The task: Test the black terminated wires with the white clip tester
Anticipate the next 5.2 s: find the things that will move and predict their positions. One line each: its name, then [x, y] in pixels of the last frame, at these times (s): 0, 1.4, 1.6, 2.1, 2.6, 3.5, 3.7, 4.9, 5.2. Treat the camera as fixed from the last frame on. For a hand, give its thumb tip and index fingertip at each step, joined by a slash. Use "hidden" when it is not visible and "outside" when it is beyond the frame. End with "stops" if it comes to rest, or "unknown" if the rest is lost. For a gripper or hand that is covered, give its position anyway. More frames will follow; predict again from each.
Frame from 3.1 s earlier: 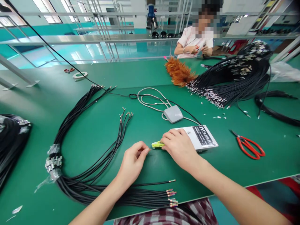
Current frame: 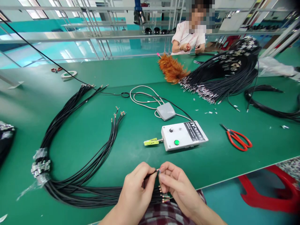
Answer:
black terminated wire: [137, 181] [130, 176] [126, 176] [118, 164] [121, 163] [118, 152] [107, 143] hidden hidden
left hand: [154, 172]/[155, 181] [149, 164]/[151, 171] [147, 161]/[146, 167] [140, 143]/[137, 146] [144, 142]/[141, 145] [109, 124]/[108, 129] [89, 119]/[90, 119] [154, 171]/[153, 179] [154, 173]/[152, 182]
right hand: [161, 174]/[161, 172] [152, 165]/[153, 169] [151, 162]/[151, 165] [157, 143]/[154, 140] [153, 145]/[154, 140] [184, 162]/[178, 157] [181, 174]/[175, 171] [162, 168]/[161, 171] [164, 163]/[162, 170]

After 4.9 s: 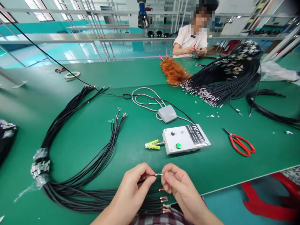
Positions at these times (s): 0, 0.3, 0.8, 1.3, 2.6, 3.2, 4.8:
black terminated wire: [138, 183] [138, 184] [137, 184] [136, 186] [130, 182] [120, 169] [122, 161]
left hand: [155, 175]/[154, 184] [155, 178]/[153, 187] [154, 175]/[152, 184] [154, 174]/[151, 181] [151, 167]/[150, 174] [144, 146]/[140, 151] [120, 133]/[117, 136]
right hand: [164, 172]/[162, 175] [166, 168]/[163, 174] [163, 180]/[162, 178] [157, 174]/[155, 179] [155, 169]/[153, 170] [156, 144]/[158, 148] [187, 166]/[181, 165]

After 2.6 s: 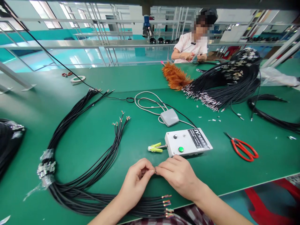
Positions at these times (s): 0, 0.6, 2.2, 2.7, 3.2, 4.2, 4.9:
black terminated wire: [134, 183] [124, 170] [126, 162] hidden hidden hidden hidden
left hand: [154, 169]/[154, 176] [147, 148]/[144, 153] [124, 135]/[122, 138] [140, 193]/[147, 195] [147, 190]/[149, 199] [160, 179]/[162, 188] [159, 183]/[164, 192]
right hand: [158, 171]/[157, 173] [159, 146]/[160, 150] [190, 168]/[184, 168] [182, 178]/[177, 176] [176, 180]/[171, 179] [170, 174]/[166, 177] [164, 181]/[165, 189]

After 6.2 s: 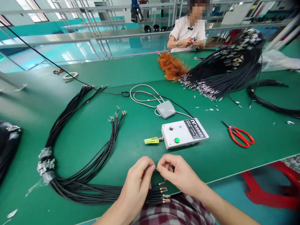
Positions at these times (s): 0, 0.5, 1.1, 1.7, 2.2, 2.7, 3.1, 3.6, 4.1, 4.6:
black terminated wire: [135, 181] [132, 179] [119, 164] [123, 161] [123, 162] [108, 141] hidden hidden hidden hidden
black terminated wire: hidden hidden hidden hidden hidden hidden hidden [138, 181] [136, 180] [133, 177]
left hand: [155, 165]/[155, 173] [151, 164]/[152, 174] [141, 141]/[139, 145] [144, 140]/[142, 144] [143, 141]/[142, 145] [101, 120]/[98, 122] [140, 189]/[143, 181] [135, 185]/[135, 187] [153, 170]/[152, 177] [151, 166]/[151, 172]
right hand: [157, 167]/[160, 173] [154, 165]/[158, 170] [154, 140]/[157, 144] [155, 142]/[155, 138] [184, 149]/[178, 148] [180, 170]/[171, 167] [176, 169]/[169, 166] [174, 169]/[169, 168] [157, 165]/[157, 169] [158, 159]/[155, 165]

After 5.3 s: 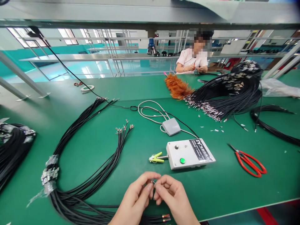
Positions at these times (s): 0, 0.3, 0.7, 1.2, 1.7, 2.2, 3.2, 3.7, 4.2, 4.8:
black terminated wire: [137, 196] [136, 195] [133, 198] [131, 193] [126, 178] [127, 177] [112, 153] hidden hidden hidden
black terminated wire: hidden hidden hidden hidden hidden hidden hidden hidden [146, 203] [139, 197]
left hand: [155, 183]/[160, 180] [154, 182]/[152, 185] [155, 178]/[150, 187] [152, 173]/[147, 183] [149, 157]/[146, 162] [149, 156]/[148, 161] [110, 131]/[109, 135] [139, 191]/[144, 189] [146, 204]/[146, 210] [156, 187]/[156, 196]
right hand: [155, 184]/[155, 191] [152, 185]/[155, 192] [158, 183]/[158, 191] [159, 173]/[159, 175] [158, 157]/[160, 160] [163, 161]/[162, 153] [182, 193]/[177, 193] [182, 192]/[176, 190] [174, 194]/[171, 193] [164, 182]/[161, 187]

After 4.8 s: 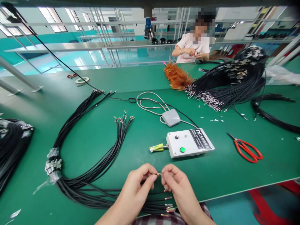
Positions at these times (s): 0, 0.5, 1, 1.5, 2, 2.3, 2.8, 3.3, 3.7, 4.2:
black terminated wire: [140, 184] [139, 183] [140, 185] [134, 182] [133, 183] [133, 184] [131, 184] [129, 184] [133, 183] [138, 182]
left hand: [157, 174]/[157, 182] [158, 172]/[158, 181] [161, 174]/[163, 173] [154, 165]/[150, 171] [151, 167]/[150, 174] [150, 168]/[149, 174] [147, 167]/[146, 174] [145, 167]/[143, 173] [154, 167]/[153, 170] [158, 172]/[162, 177]
right hand: [164, 170]/[161, 174] [162, 171]/[162, 174] [157, 172]/[158, 177] [164, 164]/[161, 169] [153, 168]/[154, 176] [152, 173]/[153, 175] [150, 171]/[150, 174] [146, 171]/[147, 175] [153, 170]/[154, 176] [164, 171]/[163, 175]

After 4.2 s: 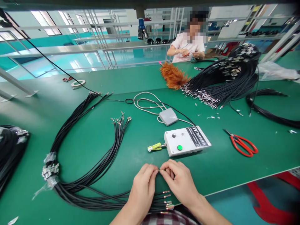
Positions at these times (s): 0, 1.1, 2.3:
black terminated wire: [137, 182] [124, 169] [118, 169]
left hand: [156, 171]/[161, 175] [145, 148]/[145, 155] [140, 147]/[138, 154]
right hand: [162, 170]/[161, 174] [159, 145]/[158, 149] [186, 158]/[182, 159]

